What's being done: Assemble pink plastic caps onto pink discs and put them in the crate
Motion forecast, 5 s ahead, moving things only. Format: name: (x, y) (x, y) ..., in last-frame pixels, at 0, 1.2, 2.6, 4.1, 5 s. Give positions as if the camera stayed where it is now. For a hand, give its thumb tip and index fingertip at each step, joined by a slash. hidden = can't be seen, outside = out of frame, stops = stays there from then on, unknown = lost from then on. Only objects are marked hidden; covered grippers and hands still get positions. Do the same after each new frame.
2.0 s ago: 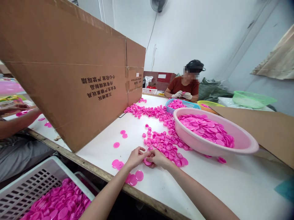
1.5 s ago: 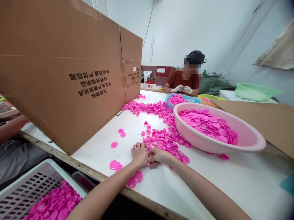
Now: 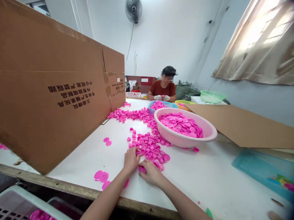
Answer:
pink plastic disc: (142, 169) (136, 167) hidden hidden hidden
pink plastic disc: (126, 183) (126, 183) (128, 183) (133, 163) (136, 167)
left hand: (140, 154)/(139, 151) (135, 152)/(134, 155) (47, 205)/(43, 205) (132, 164)/(131, 155) (130, 152)/(131, 149)
right hand: (141, 172)/(139, 168) (134, 162)/(137, 162) (126, 189)/(122, 185) (131, 160)/(132, 159) (133, 163)/(136, 162)

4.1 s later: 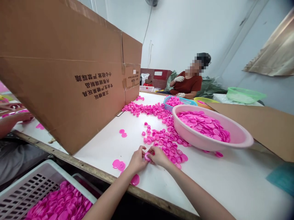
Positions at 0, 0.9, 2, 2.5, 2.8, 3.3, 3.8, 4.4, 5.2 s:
pink plastic disc: (135, 180) (135, 180) (150, 176) (155, 165) (159, 160) (158, 157) (148, 157) (146, 161) hidden
pink plastic cap: hidden hidden (148, 139) (148, 153) (146, 156) (150, 158) (146, 159) hidden hidden
left hand: (148, 159)/(147, 150) (146, 146)/(147, 144) (152, 143)/(152, 139) (146, 150)/(149, 151) (149, 156)/(154, 149) (153, 161)/(152, 152) (153, 162)/(149, 152) (145, 147)/(144, 147) unknown
right hand: (147, 154)/(148, 153) (149, 157)/(152, 157) (151, 177)/(149, 171) (156, 162)/(154, 160) (159, 157)/(159, 155) (158, 155)/(157, 152) (147, 156)/(149, 155) (147, 161)/(147, 158) (134, 184)/(128, 180)

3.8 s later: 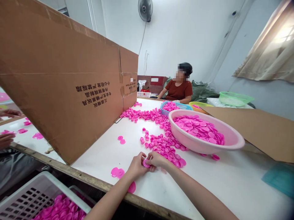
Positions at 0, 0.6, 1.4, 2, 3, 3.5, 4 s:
pink plastic disc: (131, 187) (131, 187) (131, 187) (152, 179) (146, 159) (143, 168) hidden
left hand: (151, 168)/(147, 158) (143, 153)/(143, 153) unknown
right hand: (146, 162)/(148, 161) (146, 168)/(146, 165) (133, 192)/(128, 188) (152, 185)/(151, 179) (145, 157)/(145, 158) (143, 163)/(145, 164) (144, 166)/(146, 166)

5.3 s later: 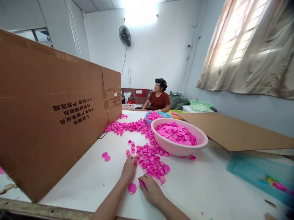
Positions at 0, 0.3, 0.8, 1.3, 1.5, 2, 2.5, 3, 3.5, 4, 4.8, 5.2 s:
pink plastic disc: (142, 183) (144, 178) (134, 172) (133, 173) (134, 174) (135, 178) (128, 177) hidden hidden hidden hidden hidden
pink plastic disc: (132, 188) (132, 188) (132, 188) (132, 188) (132, 188) (132, 188) (132, 188) (131, 186) (141, 173) (133, 175) (132, 184) (120, 195)
pink plastic cap: (136, 161) (136, 171) (133, 174) hidden hidden hidden hidden hidden hidden hidden hidden hidden
left hand: (137, 162)/(139, 156) (138, 173)/(137, 169) (137, 175)/(132, 172) (136, 176)/(131, 164) (132, 164)/(129, 159) (131, 162)/(132, 158) (127, 161)/(128, 164) (114, 182)/(114, 172) (135, 178)/(135, 165) (136, 179)/(132, 165) (128, 167)/(129, 167) (123, 170)/(123, 179)
right hand: (142, 184)/(138, 180) (146, 173)/(143, 170) (135, 168)/(134, 171) (135, 168)/(135, 169) (134, 169)/(134, 171) (133, 175)/(137, 174) (130, 174)/(132, 177) (131, 190)/(129, 183) (141, 170)/(141, 168) (131, 173)/(133, 172) (131, 183)/(131, 179) (120, 189)/(120, 186)

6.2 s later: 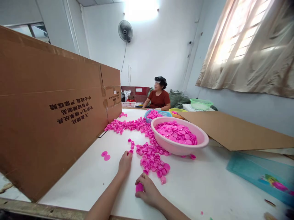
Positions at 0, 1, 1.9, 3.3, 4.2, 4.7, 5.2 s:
pink plastic disc: (139, 188) (129, 173) (129, 177) (127, 187) hidden hidden hidden
pink plastic disc: (107, 158) (107, 158) (107, 158) (107, 158) (107, 159) (128, 188) (140, 183)
pink plastic cap: (130, 152) (124, 171) hidden hidden hidden hidden hidden
left hand: (131, 157)/(133, 154) (130, 180)/(128, 169) (131, 181)/(128, 169) (124, 168)/(125, 167) outside (124, 169)/(124, 159) (126, 166)/(126, 162)
right hand: (138, 195)/(137, 185) (129, 170)/(129, 170) (129, 173)/(130, 172) (127, 185)/(128, 185) (105, 176)/(105, 157) (128, 191)/(122, 191) (139, 185)/(136, 180)

